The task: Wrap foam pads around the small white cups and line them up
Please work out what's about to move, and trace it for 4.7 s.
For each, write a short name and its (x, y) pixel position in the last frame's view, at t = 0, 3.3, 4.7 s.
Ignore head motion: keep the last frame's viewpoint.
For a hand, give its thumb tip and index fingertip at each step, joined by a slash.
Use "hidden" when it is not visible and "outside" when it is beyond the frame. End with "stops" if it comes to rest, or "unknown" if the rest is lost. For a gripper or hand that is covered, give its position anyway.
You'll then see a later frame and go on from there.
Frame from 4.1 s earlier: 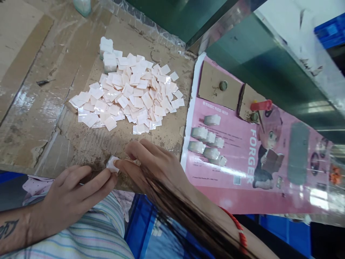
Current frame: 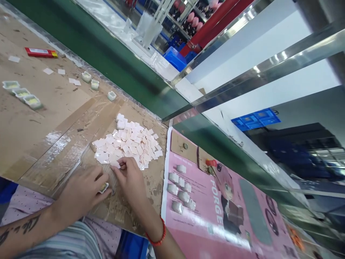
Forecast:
small white cup with yellow inside: (103, 188) (107, 192) (106, 195)
pale pink foam pad: (115, 164) hidden (107, 193)
left hand: (109, 185)/(104, 184) (108, 190)/(112, 186) (109, 190)/(112, 188)

